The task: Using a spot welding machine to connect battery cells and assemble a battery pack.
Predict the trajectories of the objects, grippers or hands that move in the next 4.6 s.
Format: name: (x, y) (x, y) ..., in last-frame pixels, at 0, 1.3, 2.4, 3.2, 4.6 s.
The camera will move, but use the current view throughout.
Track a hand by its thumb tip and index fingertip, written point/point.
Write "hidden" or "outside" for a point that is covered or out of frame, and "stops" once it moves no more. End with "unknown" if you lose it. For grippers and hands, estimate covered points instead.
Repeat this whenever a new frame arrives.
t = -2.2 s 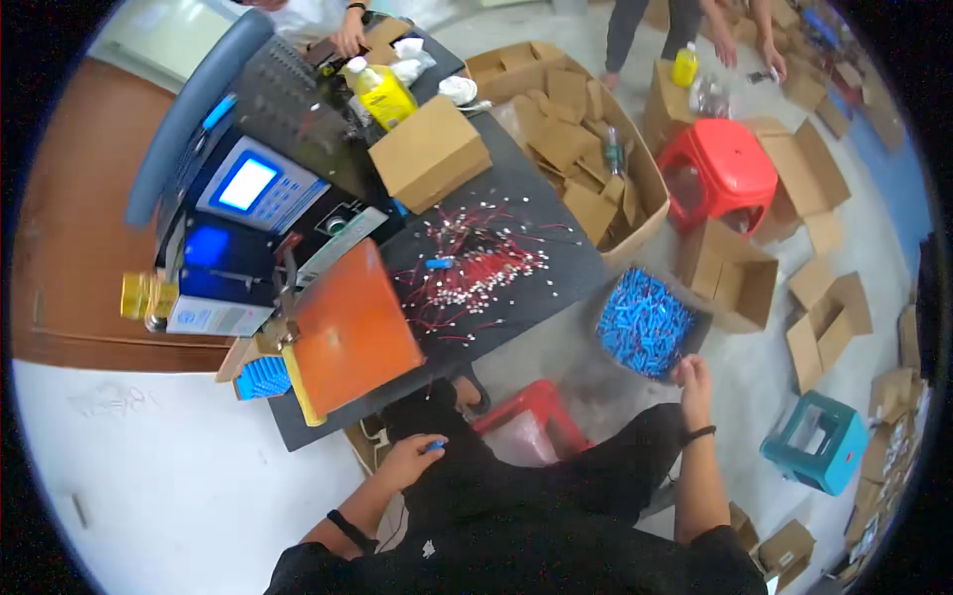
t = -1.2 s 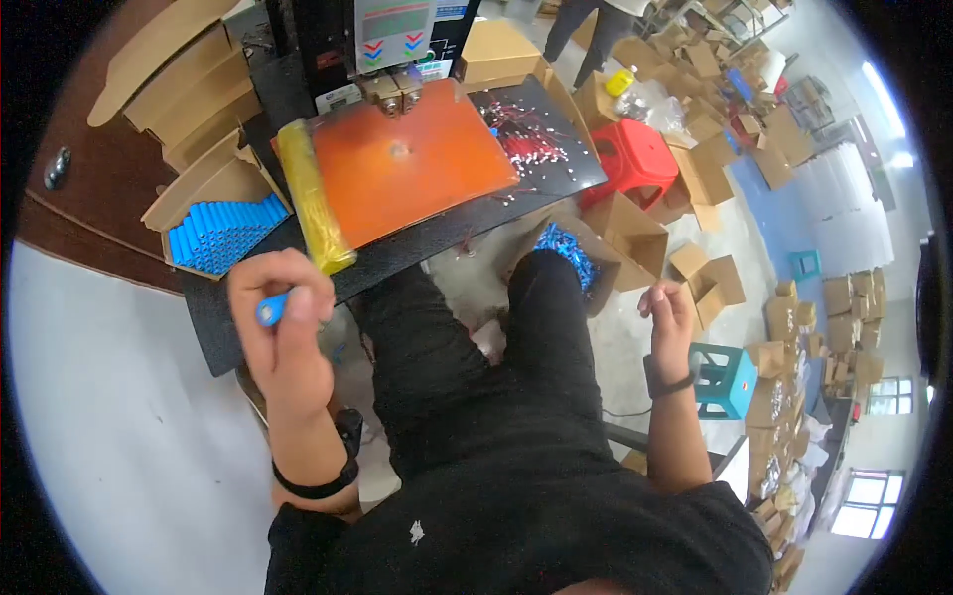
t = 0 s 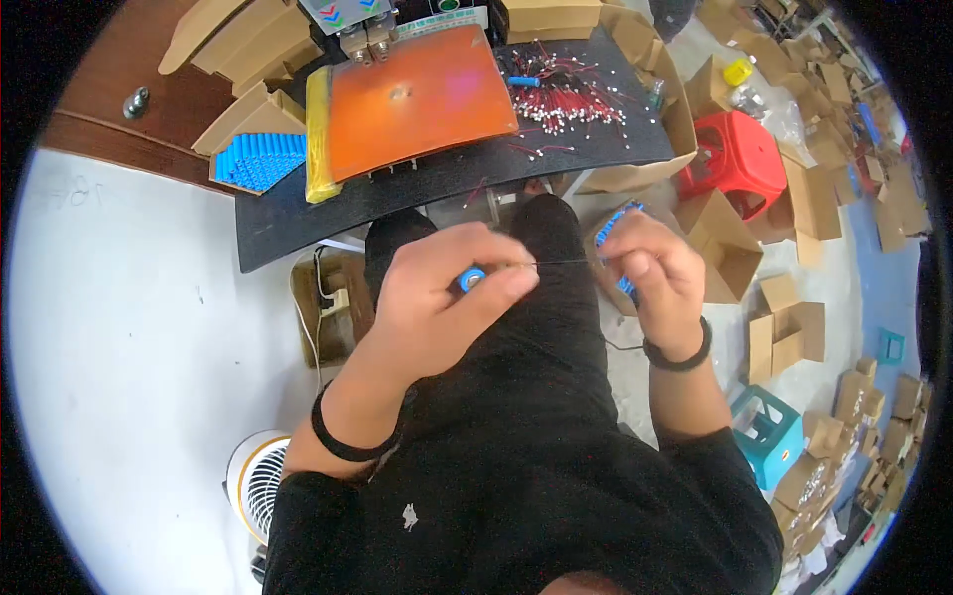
blue battery cell: (471, 278) (383, 80) (393, 79) stops
red and black wire lead with white connector: (573, 262) (439, 58) (440, 59) (444, 63) (388, 68)
left hand: (514, 280)/(515, 265) (389, 89)/(375, 81) (396, 89)/(381, 80) (398, 93)/(388, 82) (394, 92)/(389, 80)
right hand: (624, 258)/(605, 250) (471, 56)/(460, 63) (473, 55)/(464, 65) (476, 60)/(464, 67) (401, 62)/(403, 58)

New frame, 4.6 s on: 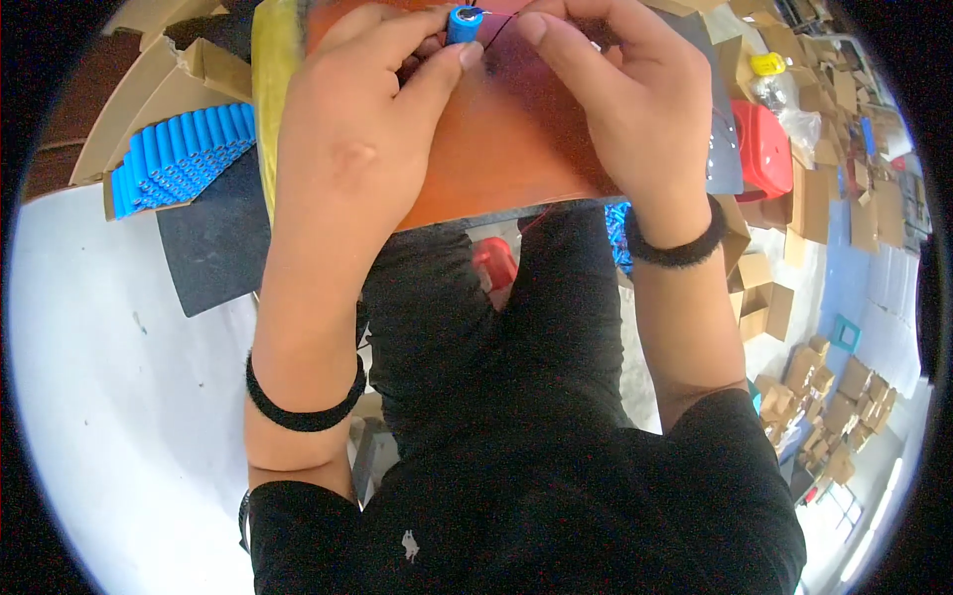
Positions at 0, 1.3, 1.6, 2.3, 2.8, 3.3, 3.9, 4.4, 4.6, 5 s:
blue battery cell: (463, 27) (773, 221) hidden hidden hidden hidden hidden hidden hidden hidden
blue battery cell: hidden (637, 65) (637, 65) (637, 65) (629, 61) (801, 68) (560, 223) (332, 145) (263, 204) (346, 223)
red and black wire lead with white connector: (506, 19) (795, 224) hidden hidden hidden hidden hidden hidden hidden hidden
red and black wire lead with white connector: hidden hidden hidden hidden (652, 56) (793, 46) (725, 148) (523, 263) (523, 256) (582, 233)
left hand: (464, 55)/(445, 26) (488, 96)/(479, 51) (474, 86)/(467, 55) (466, 83)/(461, 58) (473, 87)/(467, 62) (481, 90)/(477, 65) (517, 207)/(499, 128) (382, 168)/(345, 97) (341, 224)/(264, 141) (396, 243)/(350, 186)
right hand: (555, 22)/(551, 9) (798, 232)/(801, 222) (751, 146)/(753, 130) (639, 71)/(643, 57) (656, 41)/(659, 34) unknown

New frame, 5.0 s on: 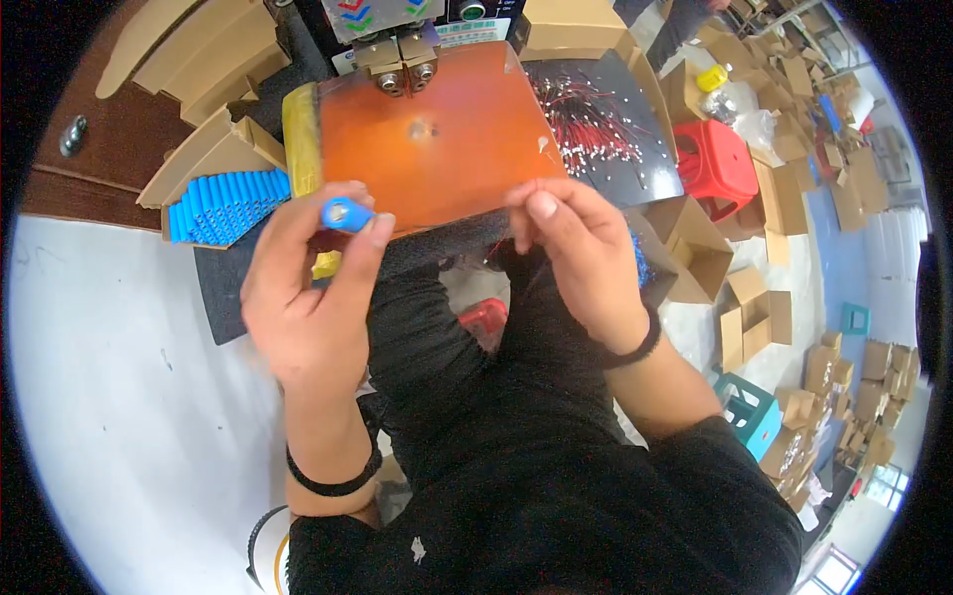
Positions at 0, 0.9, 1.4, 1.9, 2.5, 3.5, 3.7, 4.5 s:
blue battery cell: (348, 216) (417, 121) (414, 118) (412, 112) (408, 113) (404, 115) (406, 111) (452, 279)
red and black wire lead with white connector: (484, 213) (460, 115) (459, 127) (452, 128) (451, 132) (443, 143) (438, 150) (590, 225)
left hand: (375, 226)/(350, 194) (422, 137)/(410, 111) (425, 140)/(406, 115) (421, 132)/(395, 115) (417, 128)/(388, 114) (411, 132)/(390, 114) (411, 134)/(395, 118) (453, 281)/(445, 247)
right hand: (536, 201)/(505, 204) (476, 120)/(477, 110) (458, 97)/(461, 81) (445, 90)/(466, 75) (459, 88)/(467, 78) (460, 85)/(466, 79) (468, 98)/(474, 91) (610, 236)/(612, 207)

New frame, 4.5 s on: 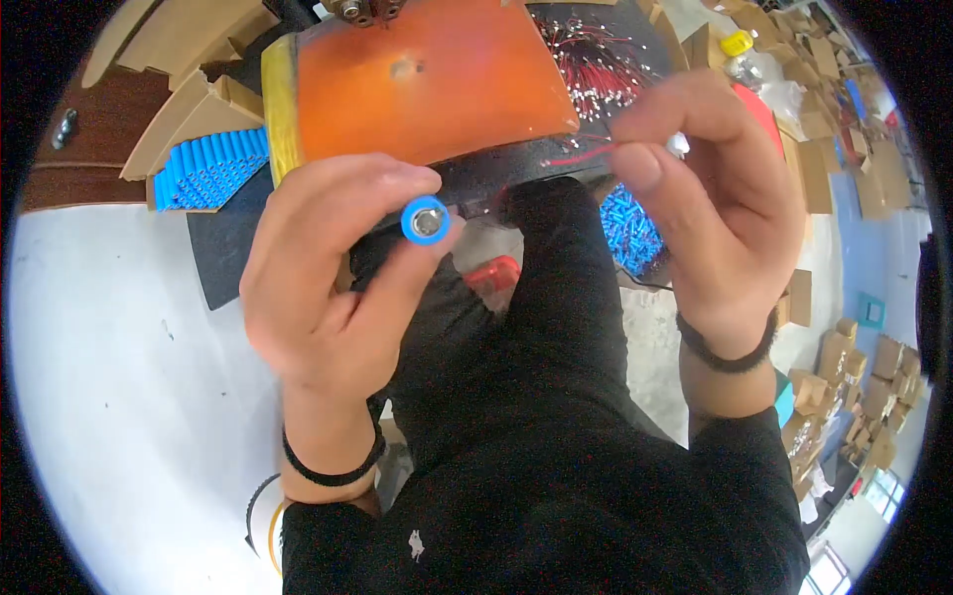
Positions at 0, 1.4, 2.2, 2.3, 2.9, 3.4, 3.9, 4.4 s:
blue battery cell: (426, 222) (408, 250) (388, 248) (382, 240) (387, 269) (291, 277) (408, 291) (453, 276)
red and black wire lead with white connector: (596, 152) (569, 261) (541, 275) (538, 273) (546, 281) (543, 309) (527, 293) (504, 277)
left hand: (429, 225)/(410, 180) (426, 271)/(398, 215) (375, 259)/(368, 211) (368, 253)/(360, 208) (388, 288)/(376, 232) (270, 324)/(268, 229) (433, 307)/(386, 248) (465, 294)/(442, 253)
right hand: (623, 167)/(624, 128) (596, 239)/(587, 230) (564, 264)/(566, 256) (560, 272)/(562, 263) (572, 293)/(579, 292) (591, 323)/(573, 310) (535, 308)/(540, 249) (507, 271)/(499, 249)

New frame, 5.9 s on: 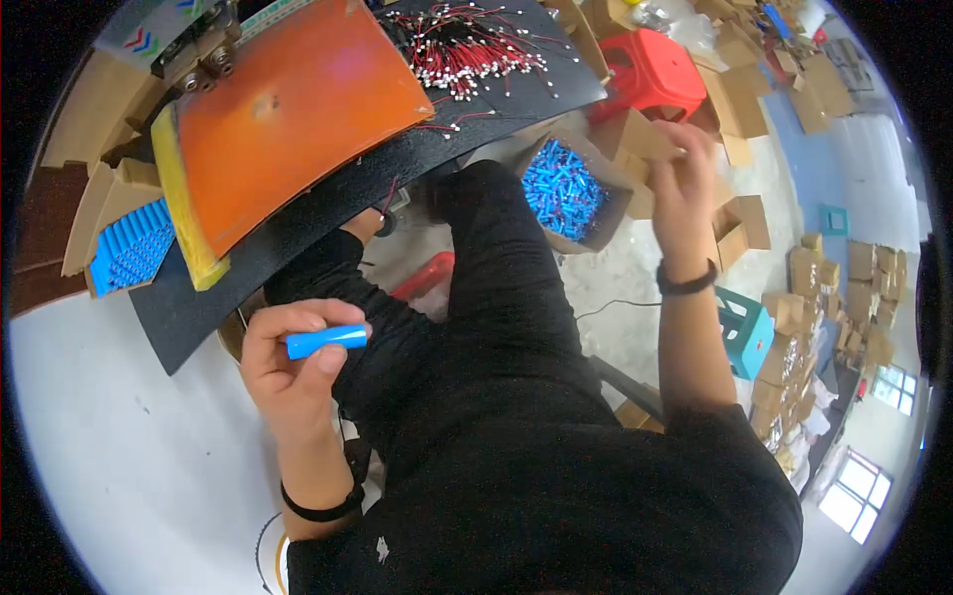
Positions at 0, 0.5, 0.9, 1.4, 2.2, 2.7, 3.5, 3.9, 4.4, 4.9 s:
blue battery cell: (328, 341) (367, 322) (376, 315) (350, 308) (348, 289) (319, 300) (307, 253) (250, 122) (259, 99) (266, 90)
red and black wire lead with white connector: hidden hidden hidden outside hidden hidden (549, 1) (394, 79) (358, 71) (362, 64)
left hand: (336, 356)/(314, 319) (391, 332)/(379, 299) (397, 328)/(387, 298) (375, 316)/(360, 285) (374, 298)/(355, 257) (353, 309)/(328, 271) (306, 271)/(276, 231) (256, 144)/(242, 115) (267, 115)/(254, 104) (271, 107)/(253, 93)
right hand: (653, 153)/(658, 132) (507, 64)/(517, 59) (520, 31)/(526, 26) outside (486, 51)/(492, 44) (506, 60)/(517, 52) (617, 19)/(599, 11) (493, 80)/(487, 79) (428, 64)/(413, 61) (429, 56)/(412, 52)

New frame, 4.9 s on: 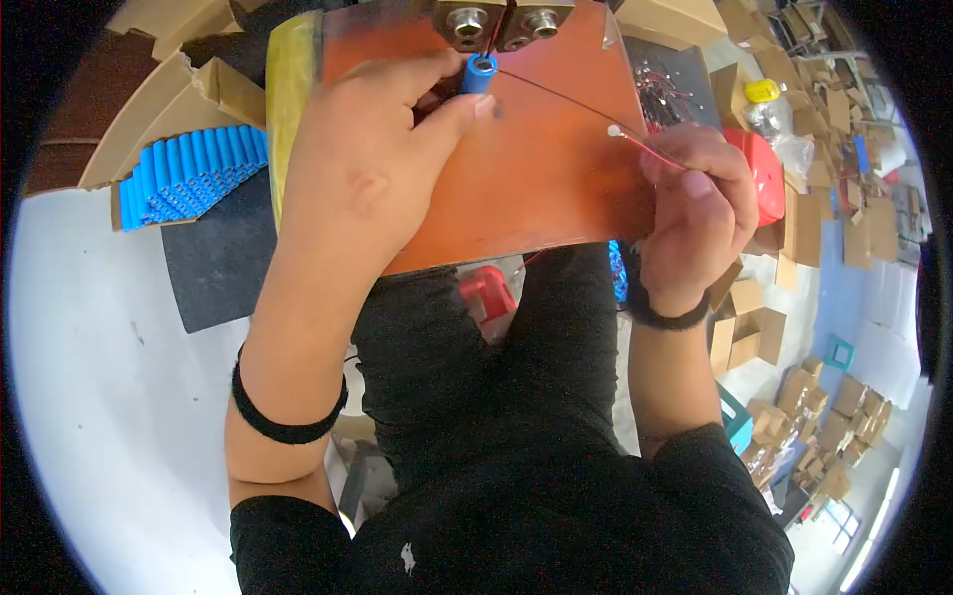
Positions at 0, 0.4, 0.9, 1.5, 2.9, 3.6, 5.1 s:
blue battery cell: (478, 76) (476, 74) (469, 71) (468, 78) (680, 183) hidden hidden
red and black wire lead with white connector: (614, 129) (610, 126) (601, 100) (563, 73) (718, 195) hidden hidden
left hand: (485, 108)/(449, 65) (483, 109)/(442, 67) (481, 109)/(451, 72) (476, 105)/(456, 73) (500, 159)/(500, 125) (435, 102)/(436, 88) (163, 215)/(144, 189)
right hand: (693, 184)/(676, 162) (682, 169)/(675, 161) (689, 163)/(669, 141) (614, 89)/(588, 86) (754, 188)/(737, 178) (642, 325)/(643, 317) (671, 267)/(664, 260)

